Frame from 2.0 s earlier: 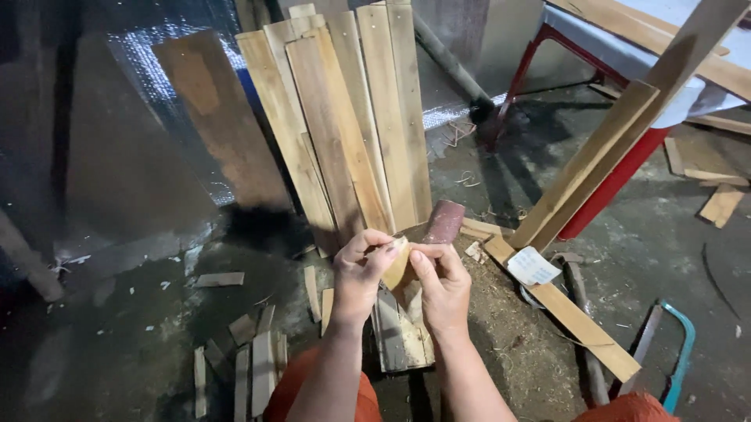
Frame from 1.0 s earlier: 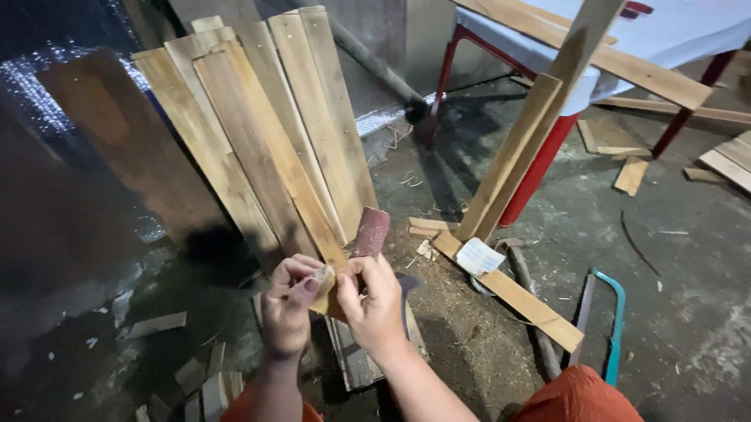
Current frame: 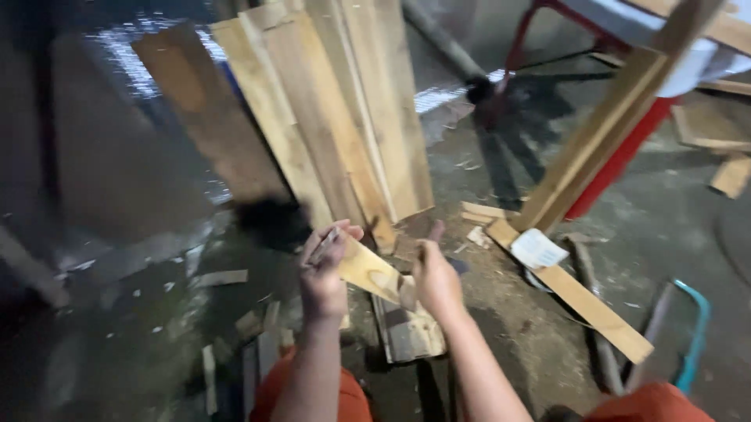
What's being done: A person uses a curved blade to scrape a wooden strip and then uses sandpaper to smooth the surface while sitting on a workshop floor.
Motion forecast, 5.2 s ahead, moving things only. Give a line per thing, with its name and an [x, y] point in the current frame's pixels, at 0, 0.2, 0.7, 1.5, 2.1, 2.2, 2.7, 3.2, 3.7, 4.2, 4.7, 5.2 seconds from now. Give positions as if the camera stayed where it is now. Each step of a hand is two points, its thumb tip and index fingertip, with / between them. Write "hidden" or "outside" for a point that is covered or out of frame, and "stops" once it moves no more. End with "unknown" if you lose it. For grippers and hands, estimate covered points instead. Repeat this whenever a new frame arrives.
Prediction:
pale wooden strip: [370, 272] [354, 271] [346, 276] [325, 275] [327, 269] [332, 270] [338, 269] [358, 278] [369, 266] [371, 281] [377, 276] [369, 271]
reddish-brown sandpaper: [435, 233] [408, 247] [390, 285] [380, 272] [387, 267] [384, 266] [398, 253] [415, 239] [414, 233] [439, 226] [422, 231] [420, 234]
left hand: [341, 234]/[346, 223] [318, 230]/[318, 225] [305, 230]/[304, 229] [279, 235]/[280, 228] [291, 228]/[277, 223] [294, 227]/[280, 223] [303, 237]/[296, 210] [370, 253]/[349, 218] [389, 268]/[370, 227] [373, 258]/[361, 220] [370, 257]/[367, 223] [382, 263]/[361, 225]
right hand: [412, 263]/[415, 247] [403, 277]/[429, 224] [392, 305]/[384, 285] [382, 301]/[381, 278] [362, 302]/[370, 297] [363, 299]/[372, 297] [387, 277]/[387, 286] [380, 272]/[381, 254] [387, 269]/[387, 268] [412, 256]/[409, 253] [395, 264]/[394, 263] [386, 269]/[387, 261]

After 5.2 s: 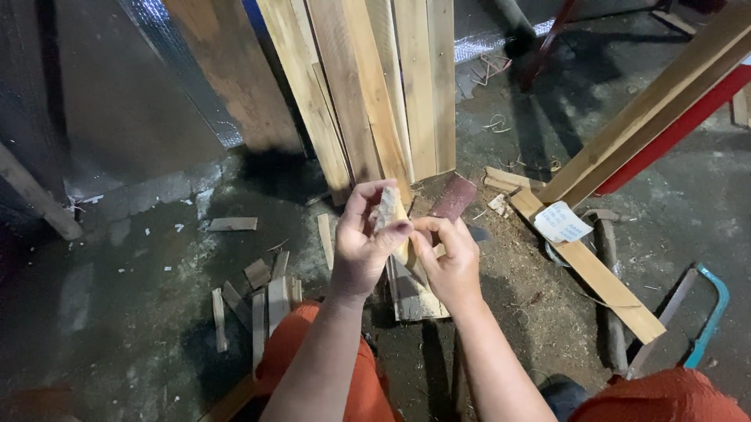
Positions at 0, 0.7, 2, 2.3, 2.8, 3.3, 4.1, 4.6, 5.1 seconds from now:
pale wooden strip: [398, 234] [402, 230] [393, 240] [385, 223] [395, 231] [395, 243] [402, 244] [396, 241] [395, 244]
reddish-brown sandpaper: [454, 199] [457, 198] [446, 201] [421, 211] [422, 215] [455, 206] [481, 197] [443, 206] [459, 200]
left hand: [416, 227]/[394, 184] [414, 231]/[399, 184] [382, 205]/[361, 162] [350, 195]/[356, 160] [392, 208]/[375, 179] [391, 228]/[393, 176] [397, 242]/[407, 174] [388, 237]/[396, 172] [379, 233]/[377, 179]
right hand: [413, 233]/[415, 225] [416, 235]/[417, 226] [423, 237]/[424, 237] [394, 261]/[406, 249] [406, 252]/[417, 260] [415, 240]/[416, 221] [443, 229]/[438, 227] [412, 242]/[410, 233] [428, 233]/[429, 231]

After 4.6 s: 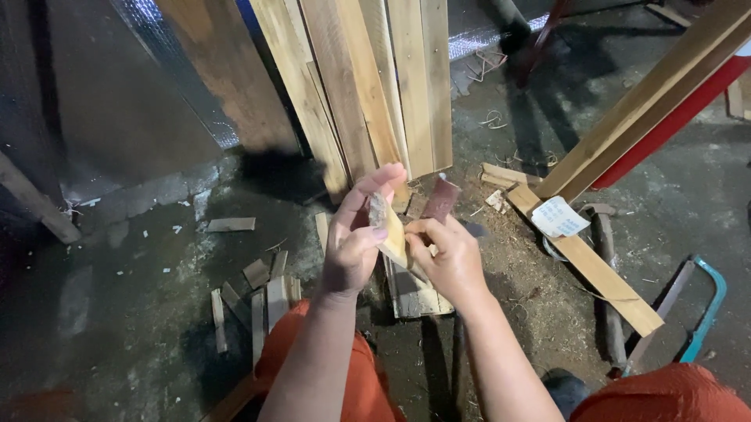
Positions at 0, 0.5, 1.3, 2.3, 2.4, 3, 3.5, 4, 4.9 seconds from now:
pale wooden strip: [393, 237] [392, 240] [379, 225] [388, 227] [391, 229] [382, 221] [382, 219] [375, 219] [367, 218]
reddish-brown sandpaper: [440, 200] [456, 194] [437, 199] [443, 195] [456, 192] [463, 238] [457, 252] [456, 246] [467, 253]
left hand: [385, 232]/[391, 168] [375, 229]/[373, 174] [343, 213]/[355, 166] [346, 210]/[369, 169] [348, 207]/[369, 167] [342, 183]/[338, 157] [354, 182]/[331, 155] [348, 181]/[316, 159] [324, 172]/[297, 159]
right hand: [409, 238]/[407, 228] [426, 228]/[426, 227] [402, 235]/[406, 218] [415, 228]/[415, 226] [427, 225]/[427, 222] [445, 267]/[449, 263] [440, 280]/[441, 279] [427, 276]/[432, 265] [449, 272]/[452, 274]

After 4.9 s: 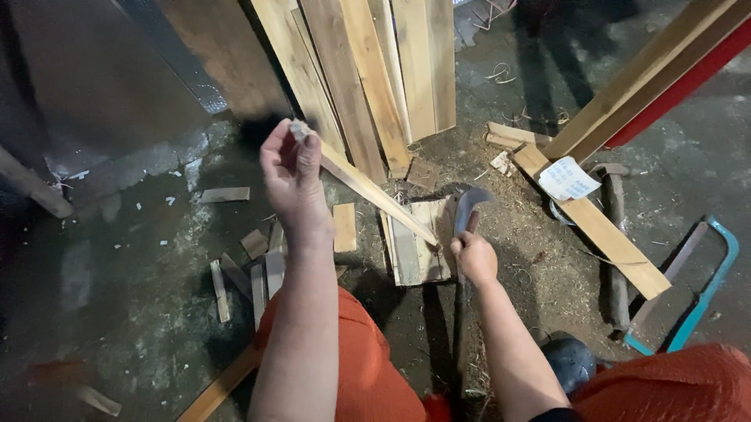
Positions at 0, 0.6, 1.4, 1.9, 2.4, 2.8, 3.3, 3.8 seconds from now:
pale wooden strip: [366, 189] [359, 188] [344, 190] [323, 187] [284, 161] [232, 151] [223, 148] [231, 153]
reddish-brown sandpaper: [472, 223] [466, 222] [506, 232] [519, 216] [466, 232] [514, 182] [446, 189] [526, 168]
left hand: [317, 138]/[287, 124] [302, 131]/[273, 128] [271, 129]/[282, 133] [193, 147]/[212, 152] [262, 143]/[251, 115] [258, 149]/[262, 119] [263, 149]/[272, 125] [256, 152]/[263, 124]
right hand: [452, 242]/[455, 244] [442, 243]/[444, 232] [480, 240]/[483, 245] [481, 219]/[492, 208] [467, 207]/[469, 200] [462, 198]/[467, 188] [415, 221]/[411, 217] [489, 186]/[489, 205]

